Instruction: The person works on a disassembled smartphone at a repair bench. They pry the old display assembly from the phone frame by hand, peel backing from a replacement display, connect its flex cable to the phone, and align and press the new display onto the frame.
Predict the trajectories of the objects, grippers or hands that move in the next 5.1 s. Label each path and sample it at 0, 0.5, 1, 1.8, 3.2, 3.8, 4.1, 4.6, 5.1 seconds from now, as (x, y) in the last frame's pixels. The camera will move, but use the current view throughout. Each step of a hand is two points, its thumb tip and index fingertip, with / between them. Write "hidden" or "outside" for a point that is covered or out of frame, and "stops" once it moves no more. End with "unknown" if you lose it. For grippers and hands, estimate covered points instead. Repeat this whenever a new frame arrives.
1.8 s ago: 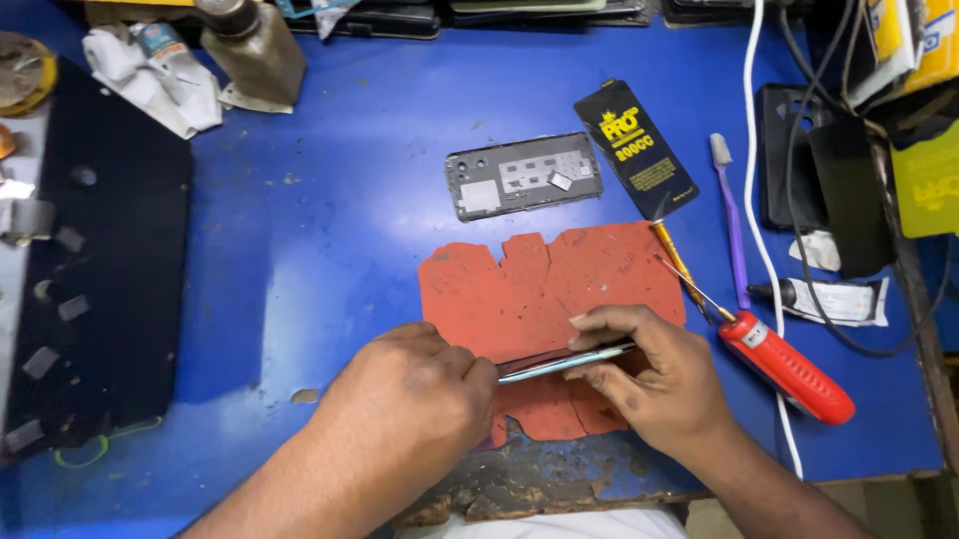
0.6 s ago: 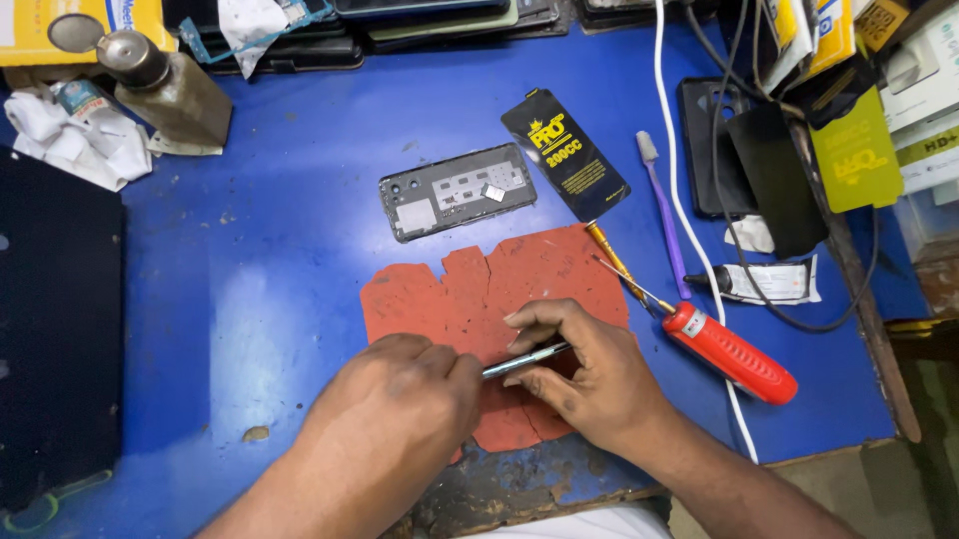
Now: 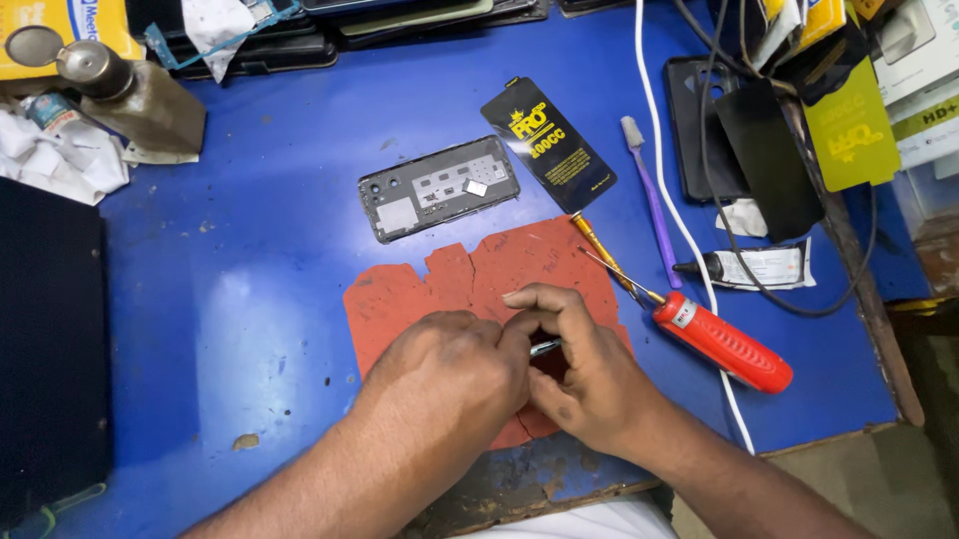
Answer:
smartphone body with exposed battery: (539, 352) (570, 341) (583, 338) (555, 338) (406, 350) (431, 355) (419, 361) (400, 351) (408, 351)
teal-edged phone midframe: (545, 347) (574, 338) (572, 333) (569, 323) (390, 356) (437, 329) (429, 335) (403, 333) (417, 335)
left hand: (495, 386)/(500, 348) (528, 379)/(533, 357) (548, 367)/(544, 347) (529, 408)/(500, 313) (434, 412)/(327, 253) (489, 377)/(371, 271) (490, 380)/(361, 282) (465, 380)/(326, 276) (470, 381)/(338, 277)
right hand: (527, 374)/(517, 297) (540, 370)/(547, 285) (548, 363)/(550, 286) (533, 361)/(586, 280) (483, 425)/(454, 314) (491, 360)/(506, 289) (466, 363)/(495, 297) (535, 319)/(532, 252) (540, 325)/(554, 297)

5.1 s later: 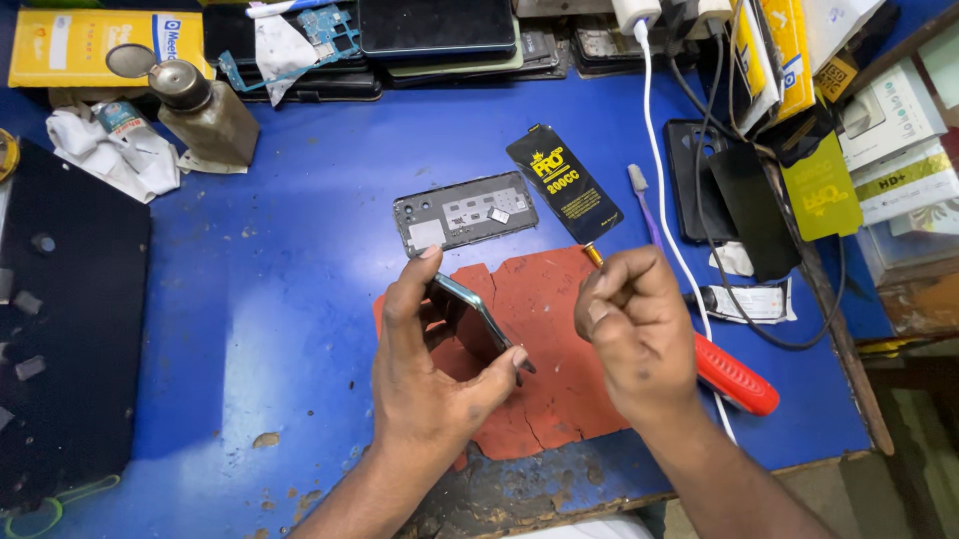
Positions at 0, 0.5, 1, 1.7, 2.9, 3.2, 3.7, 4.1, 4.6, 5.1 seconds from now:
smartphone body with exposed battery: (474, 323) (478, 328) (476, 332) (484, 340) (507, 349) (514, 357) (510, 349) (515, 348) (494, 327) (430, 306)
teal-edged phone midframe: (482, 310) (490, 312) (489, 315) (494, 324) (519, 341) (528, 352) (524, 341) (528, 334) (526, 290) (559, 247)
left hand: (519, 358)/(427, 253) (524, 349)/(447, 260) (529, 350)/(445, 271) (527, 360)/(464, 286) (494, 351)/(474, 288) (493, 351)/(485, 294) (487, 346)/(482, 288) (485, 349)/(493, 294) (513, 382)/(448, 259) (382, 290)/(441, 247)
right hand: (587, 307)/(600, 285) (514, 339)/(535, 278) (501, 349)/(538, 288) (525, 351)/(564, 299) (550, 368)/(582, 315) (553, 360)/(577, 306) (553, 367)/(572, 299) (557, 352)/(566, 299) (553, 296)/(570, 246) (564, 174)/(550, 149)

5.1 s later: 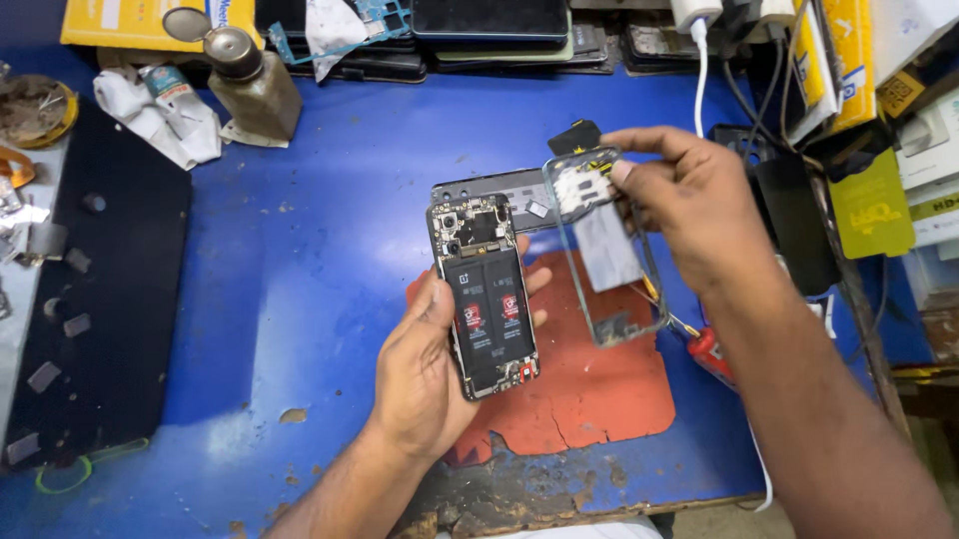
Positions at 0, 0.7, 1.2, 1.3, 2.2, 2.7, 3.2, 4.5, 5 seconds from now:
smartphone body with exposed battery: (484, 296) (490, 316) (486, 335) (497, 325) (473, 329) stops
teal-edged phone midframe: (604, 247) (604, 212) stops
left hand: (435, 276)/(492, 238) (487, 313)/(478, 268) (476, 341)/(457, 299) (493, 345)/(481, 316) (572, 378)/(553, 366) (561, 398)/(549, 391) (557, 405)/(542, 410) (552, 400)/(556, 376) (560, 388)/(550, 377)
right hand: (619, 172)/(606, 146) (654, 129)/(662, 122) (668, 315)/(667, 295) (658, 327)/(658, 307) (576, 359)/(602, 354) (577, 383)/(600, 375) (572, 388)/(589, 378) (580, 376)/(578, 378) (566, 382)/(566, 386)

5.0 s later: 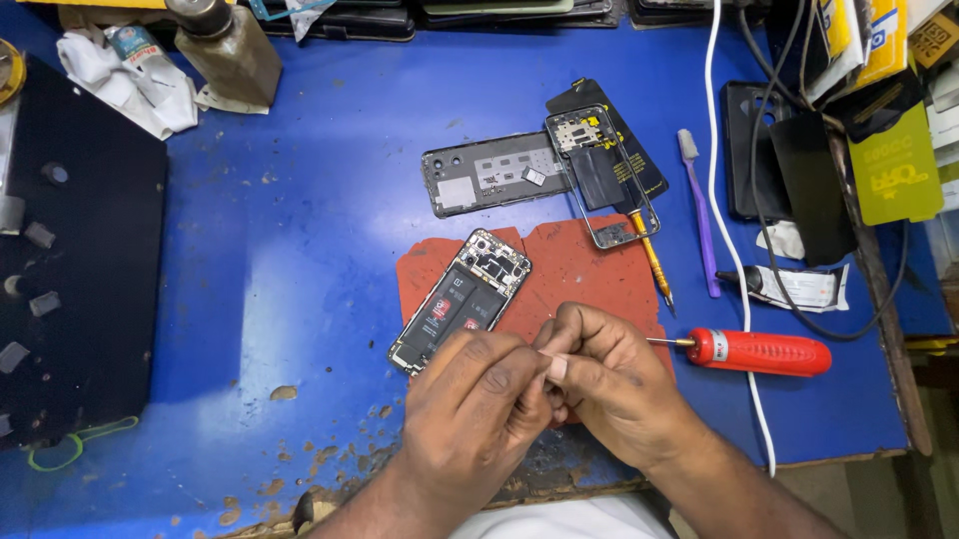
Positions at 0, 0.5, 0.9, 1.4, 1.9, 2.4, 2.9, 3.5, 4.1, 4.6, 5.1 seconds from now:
red-handled screwdriver: (746, 352) (746, 352) (746, 352) (746, 352) (746, 352) (746, 352) (746, 352) (746, 352) (746, 352) (746, 352) (728, 344)
left hand: (549, 365)/(537, 353) (540, 367)/(534, 356) (543, 363)/(532, 363) (519, 384)/(510, 374) (541, 376)/(549, 350) (541, 380)/(551, 352) (538, 388)/(542, 359) (536, 379)/(538, 358) (532, 370)/(531, 358) (548, 377)/(531, 372) (441, 330)/(412, 300)
right hand: (558, 357)/(559, 362) (561, 355)/(557, 356) (548, 360)/(555, 359) (555, 368)/(567, 364) (560, 362)/(568, 358) (560, 369)/(570, 363) (556, 373)/(564, 368) (555, 370)/(563, 366) (549, 363)/(567, 361) (552, 376)/(562, 371) (740, 354)/(724, 325)

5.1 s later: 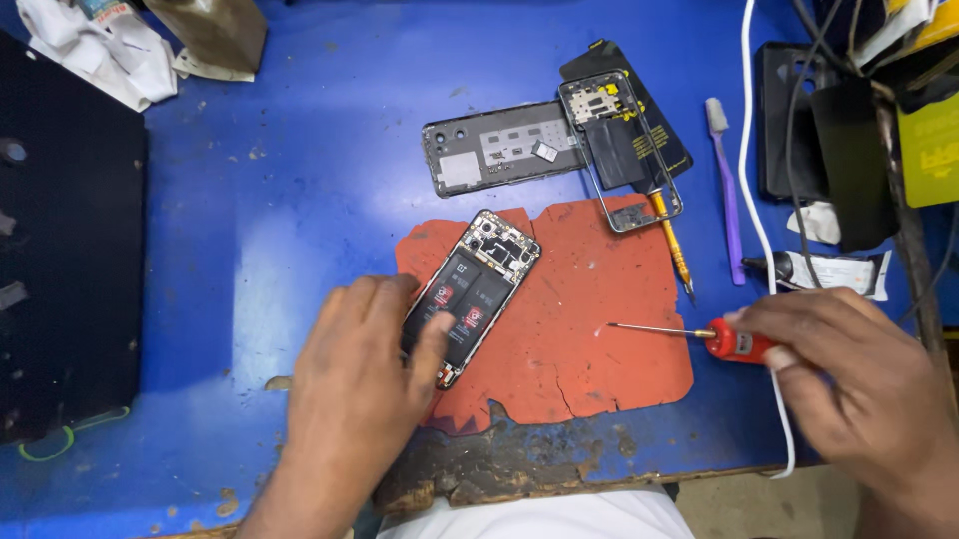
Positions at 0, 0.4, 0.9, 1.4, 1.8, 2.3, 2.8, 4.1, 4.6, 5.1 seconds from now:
smartphone body with exposed battery: (469, 296) (479, 288) (481, 292) (468, 277) (506, 313) (528, 334) (529, 340) (500, 323) (485, 315) (485, 315)
red-handled screwdriver: (757, 344) (761, 345) (777, 291) (782, 316) stops
left hand: (442, 324)/(411, 291) (478, 347)/(426, 242) (476, 306)/(464, 278) (478, 303)/(466, 258) (520, 344)/(509, 299) (537, 373)/(526, 329) (536, 372)/(529, 332) (514, 343)/(505, 299) (499, 343)/(486, 301) (488, 337)/(487, 291)
right hand: (767, 353)/(751, 321) (733, 365)/(749, 304) (735, 296)/(788, 235) (730, 325)/(725, 324) (606, 346)/(606, 324) (574, 317)/(572, 297) (600, 323)/(596, 311) (554, 424)/(569, 404) (560, 397)/(563, 374) (575, 387)/(568, 372)

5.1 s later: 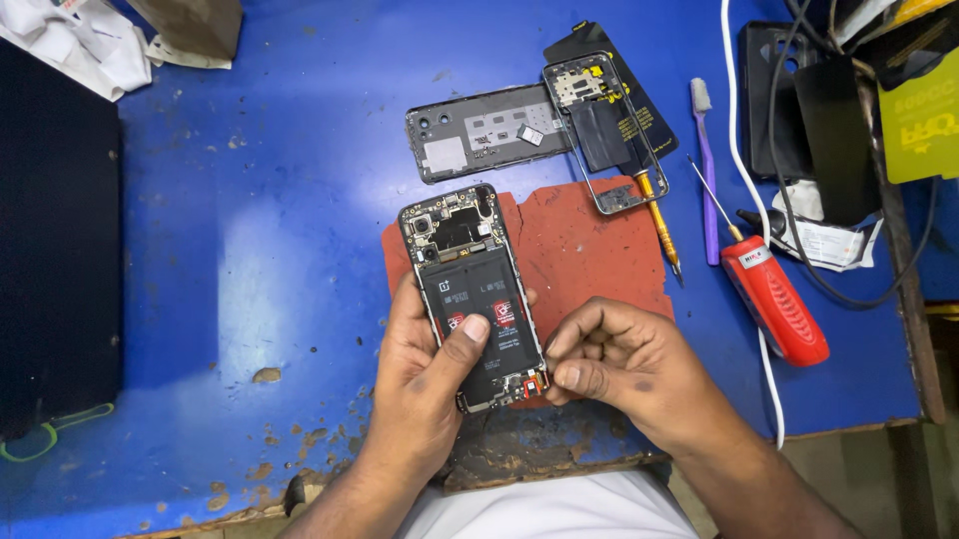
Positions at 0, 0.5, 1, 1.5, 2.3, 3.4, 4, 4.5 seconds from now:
smartphone body with exposed battery: (474, 298) (485, 277) (495, 286) (498, 299) (506, 316) (504, 324) (495, 300) (454, 308)
black phone display panel: hidden hidden hidden hidden hidden (468, 339) (435, 308) (357, 290)
left hand: (477, 319)/(475, 274) (501, 343)/(452, 236) (501, 328)/(400, 205) (495, 323)/(416, 240) (495, 334)/(414, 272) (470, 339)/(396, 276) (461, 322)/(408, 217) (456, 320)/(387, 222)
right hand: (565, 368)/(559, 353) (518, 388)/(544, 284) (564, 383)/(549, 297) (576, 388)/(550, 313) (593, 402)/(554, 329) (590, 403)/(547, 336) (541, 404)/(536, 298) (499, 424)/(560, 297)

